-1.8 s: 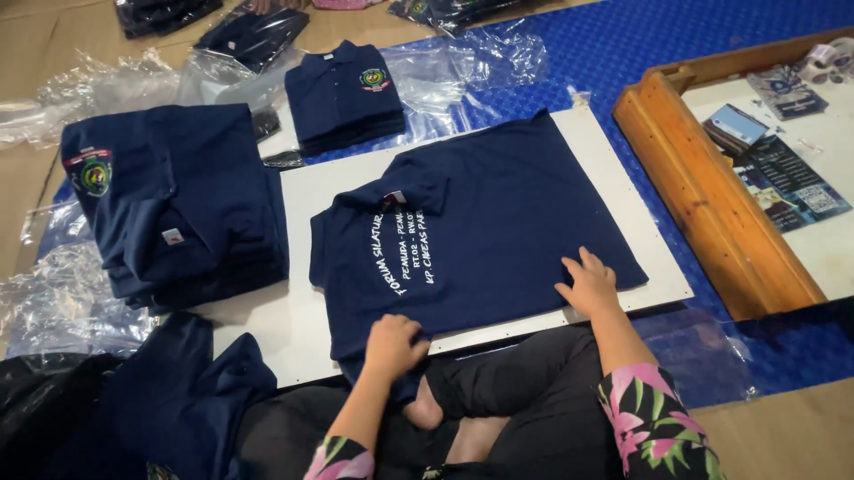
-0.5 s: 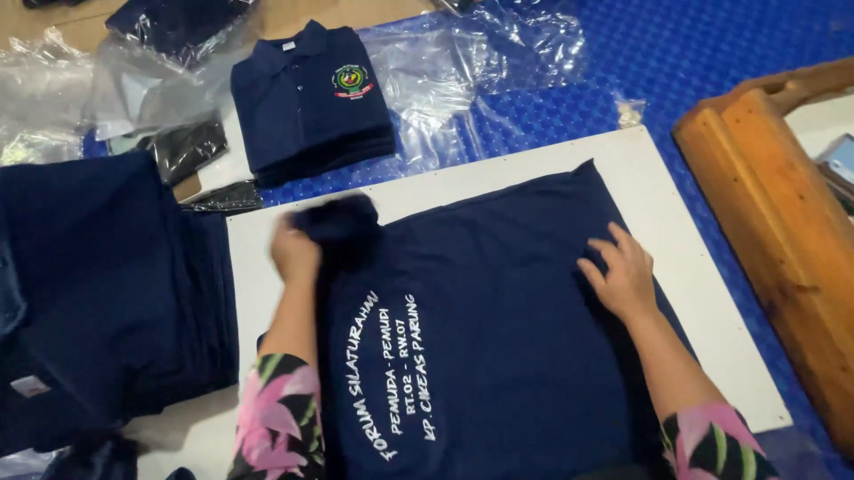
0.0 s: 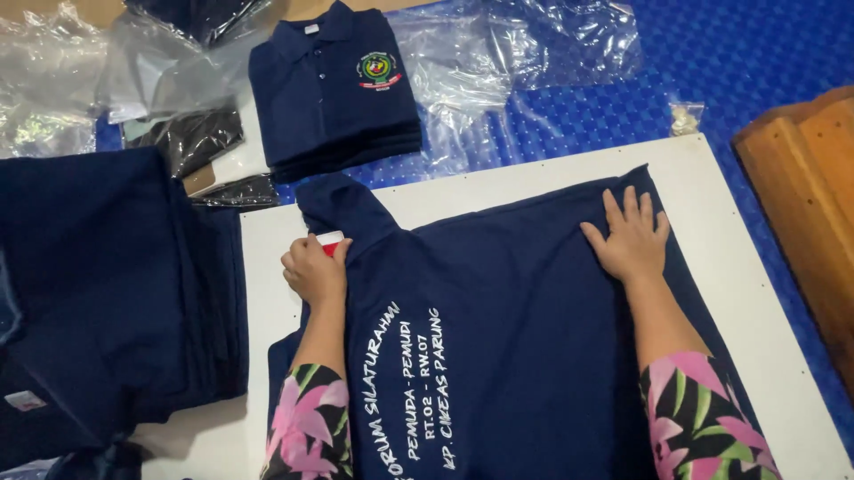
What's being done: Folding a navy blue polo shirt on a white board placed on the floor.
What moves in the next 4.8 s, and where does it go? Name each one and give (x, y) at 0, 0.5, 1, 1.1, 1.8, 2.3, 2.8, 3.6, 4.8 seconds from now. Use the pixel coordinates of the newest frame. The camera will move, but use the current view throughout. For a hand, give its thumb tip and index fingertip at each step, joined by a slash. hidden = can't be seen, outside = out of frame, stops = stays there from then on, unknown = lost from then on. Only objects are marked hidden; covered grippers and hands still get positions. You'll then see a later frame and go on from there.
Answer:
navy polo shirt with white lettering: (504, 353) (497, 349) (493, 337) (495, 335) (482, 324) (484, 309) (485, 309) (496, 330) (496, 371)
left hand: (348, 242)/(313, 238) (291, 228)/(273, 226) (267, 223)/(273, 234) (274, 223)/(274, 234) (273, 278)/(268, 287) (378, 260)/(384, 248) (401, 270)/(367, 208) (352, 442)/(330, 396) outside
right hand: (584, 222)/(607, 195) (582, 222)/(607, 194) (584, 217)/(607, 185) (585, 215)/(609, 183) (576, 199)/(599, 166) (587, 181)/(594, 173) (579, 170)/(609, 146) (642, 376)/(664, 327) (730, 452)/(716, 442)

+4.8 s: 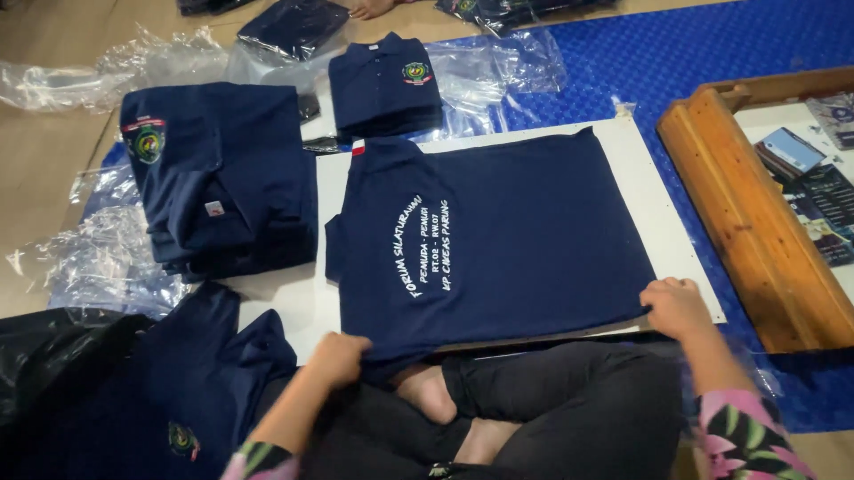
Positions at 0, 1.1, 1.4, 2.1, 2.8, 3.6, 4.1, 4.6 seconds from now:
navy polo shirt with white lettering: (491, 243) (482, 222) (485, 223) (484, 223) (481, 236) (499, 236) stops
left hand: (356, 356)/(361, 354) (350, 285)/(339, 283) (350, 291)/(340, 291) (355, 275)/(353, 270) (344, 291)/(333, 296) (366, 303)/(357, 305) (369, 302)/(360, 303) (367, 298)/(355, 294)
right hand: (652, 311)/(644, 307) (638, 240)/(646, 247) (642, 255)/(639, 260) (632, 241)/(639, 248) (633, 244)/(650, 256) (414, 282)/(417, 274) (429, 219)/(435, 221) (417, 241)/(415, 226)

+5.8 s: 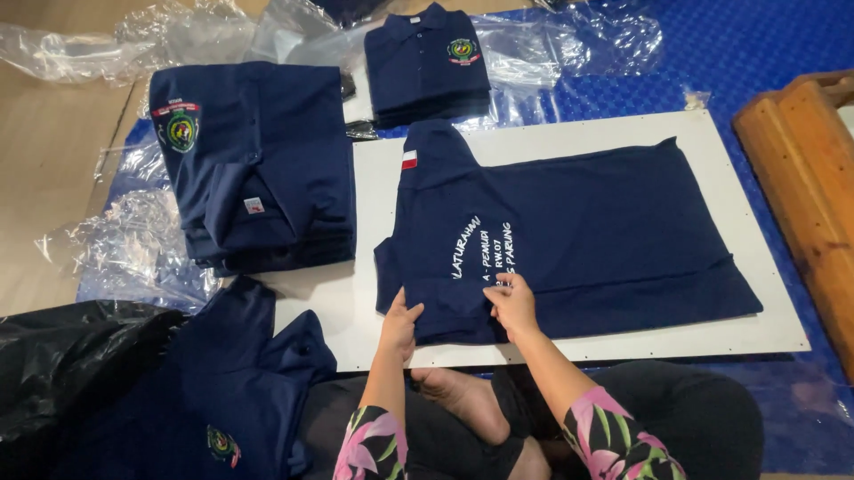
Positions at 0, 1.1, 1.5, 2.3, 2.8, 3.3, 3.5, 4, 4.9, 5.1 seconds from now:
navy polo shirt with white lettering: (558, 247) (513, 255) (527, 258) (543, 283) (533, 281) (527, 288) (530, 278) (535, 298) (553, 298) (552, 295)
left hand: (424, 301)/(409, 278) (418, 312)/(409, 287) (420, 312)/(412, 287) (447, 267)/(443, 245) (428, 244)/(406, 217) (411, 198)/(402, 194) (403, 191)/(403, 185) (384, 286)/(397, 275) (387, 276)/(385, 261) (397, 284)/(401, 283)
right hand: (485, 288)/(497, 278) (650, 281)/(675, 254) (622, 278)/(636, 251) (650, 252)/(666, 232) (631, 219)/(648, 196) (656, 187)/(643, 176) (671, 196)/(667, 190) (691, 258)/(684, 247) (510, 248)/(505, 239) (439, 276)/(419, 247)

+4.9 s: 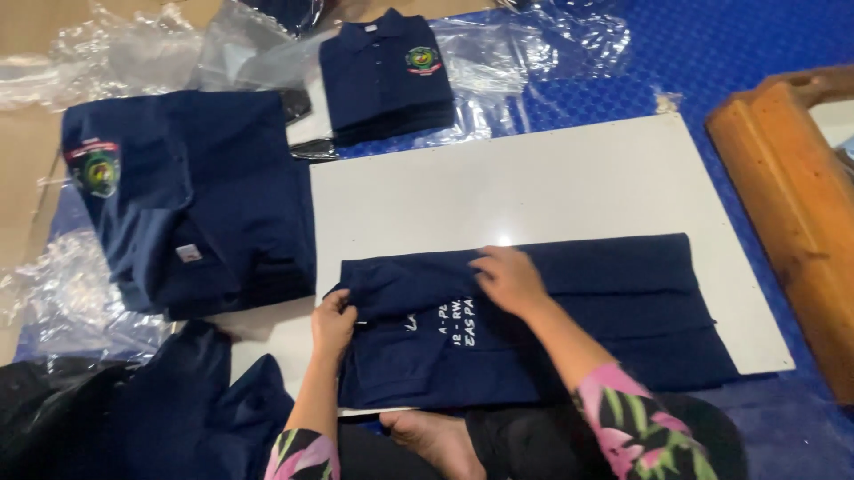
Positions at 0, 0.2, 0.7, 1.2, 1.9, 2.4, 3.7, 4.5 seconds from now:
navy polo shirt with white lettering: (527, 324) (526, 323) (527, 325) (527, 324) (525, 324) (523, 321) (513, 324) (499, 312)
left hand: (351, 309)/(349, 292) (362, 318)/(366, 316) (356, 328)/(364, 324) (359, 330)/(367, 326) (360, 301)/(358, 298) (372, 312)/(371, 302) (379, 288)/(356, 272) (379, 285)/(349, 267)
right hand: (480, 273)/(474, 264) (405, 308)/(380, 279) (400, 322)/(387, 312) (390, 339)/(390, 318) (409, 285)/(419, 259) (409, 322)/(406, 308) (567, 252)/(594, 238) (608, 227)/(639, 207)

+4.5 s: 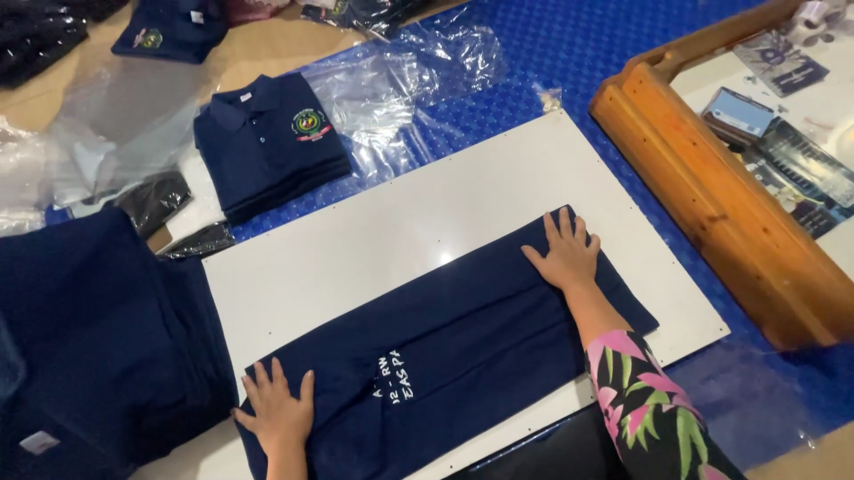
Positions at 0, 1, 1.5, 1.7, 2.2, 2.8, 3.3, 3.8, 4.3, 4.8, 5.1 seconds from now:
navy polo shirt with white lettering: (443, 363) (447, 356) (448, 335) (441, 345) (426, 351) (426, 361) (412, 364) (449, 348) (406, 361) (406, 350) (406, 354)
left hand: (309, 372)/(273, 361) (553, 384)/(544, 340) (544, 279)/(531, 274) (521, 262)/(513, 262) (516, 291)/(496, 272) (532, 295)/(508, 260) (551, 273)/(512, 286) (537, 258)/(533, 231) (341, 395)/(326, 372) (338, 415)/(347, 409) (326, 403)/(322, 406)
right hand: (524, 245)/(547, 214) (622, 294)/(629, 277) (600, 291)/(604, 267) (575, 325)/(567, 283) (568, 276)/(590, 240) (542, 314)/(545, 269) (547, 363)/(540, 336) (506, 437)/(492, 406) outside/(452, 452) (479, 351)/(484, 345) (474, 392)/(489, 392)

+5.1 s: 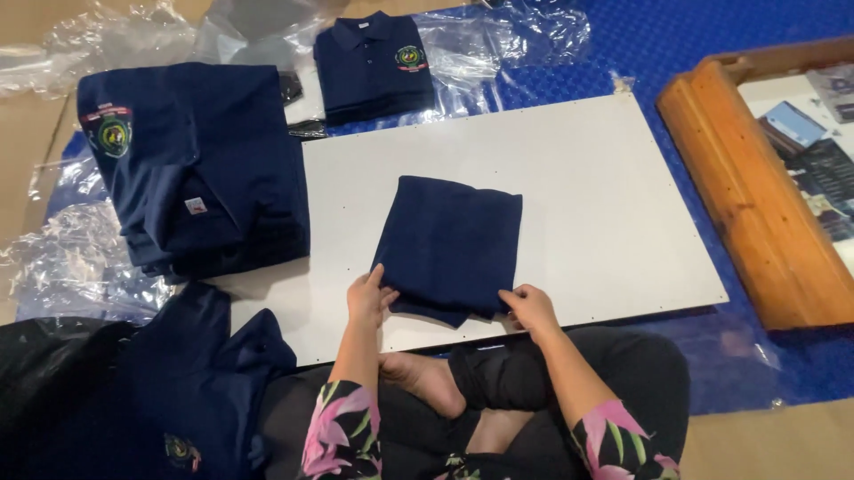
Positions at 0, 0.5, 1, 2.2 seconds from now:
navy polo shirt with white lettering: (450, 248) (436, 250) (443, 266) (446, 275)
left hand: (380, 263)/(372, 273) (358, 277)/(355, 270) (397, 323)/(386, 326) (365, 215)/(363, 222)
right hand: (497, 292)/(508, 300) (485, 309)/(498, 297) (507, 298)/(518, 287) (486, 189)/(486, 203)

